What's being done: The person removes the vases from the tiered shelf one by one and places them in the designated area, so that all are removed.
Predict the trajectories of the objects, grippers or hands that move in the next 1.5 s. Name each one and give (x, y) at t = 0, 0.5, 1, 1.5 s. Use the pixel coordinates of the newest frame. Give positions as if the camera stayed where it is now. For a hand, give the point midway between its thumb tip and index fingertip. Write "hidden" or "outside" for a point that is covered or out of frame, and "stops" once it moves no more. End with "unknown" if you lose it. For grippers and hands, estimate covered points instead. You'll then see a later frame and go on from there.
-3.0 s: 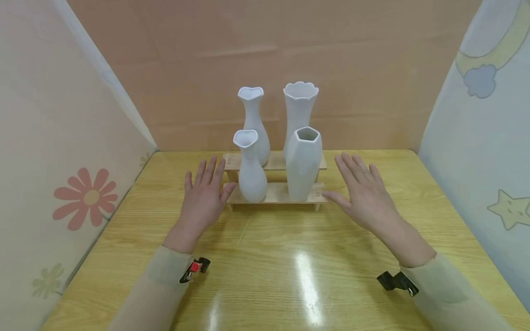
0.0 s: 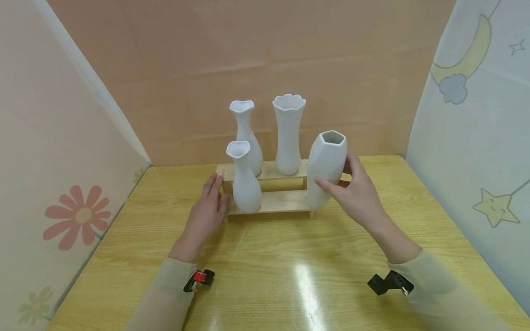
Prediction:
white faceted vase with pentagonal mouth: (325, 170) (351, 165) (359, 161) (356, 161)
right hand: (331, 166) (359, 159) (367, 155) (364, 154)

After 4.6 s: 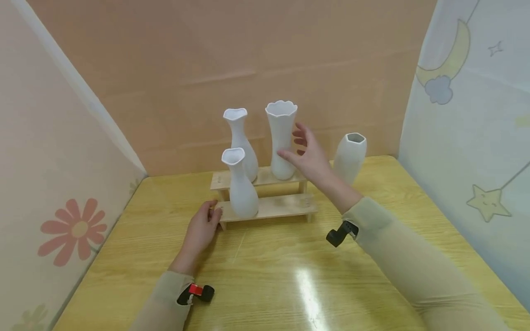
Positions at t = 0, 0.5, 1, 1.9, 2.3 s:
white wide vase with scalloped rim: (282, 141) (283, 140) (282, 140) (298, 148) (321, 154)
right hand: (290, 136) (286, 135) (284, 139) (299, 147) (323, 154)

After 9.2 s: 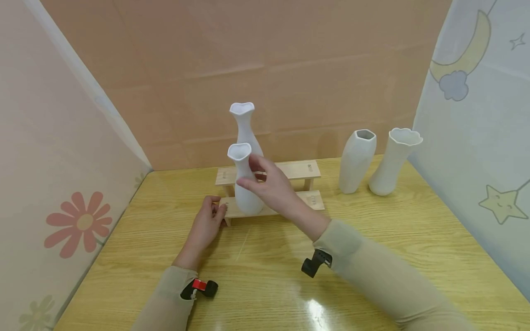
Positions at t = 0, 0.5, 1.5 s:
white narrow-necked bulb vase: (246, 182) (246, 182) (270, 187)
right hand: (242, 168) (241, 169) (267, 174)

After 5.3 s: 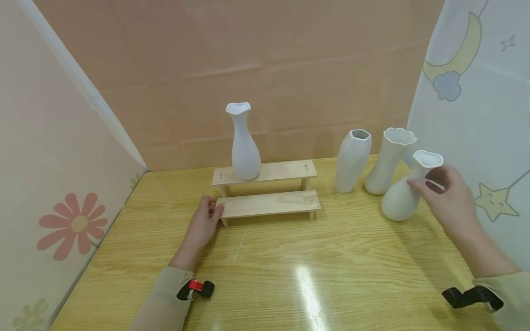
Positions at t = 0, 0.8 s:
right hand: (425, 171) (412, 134)

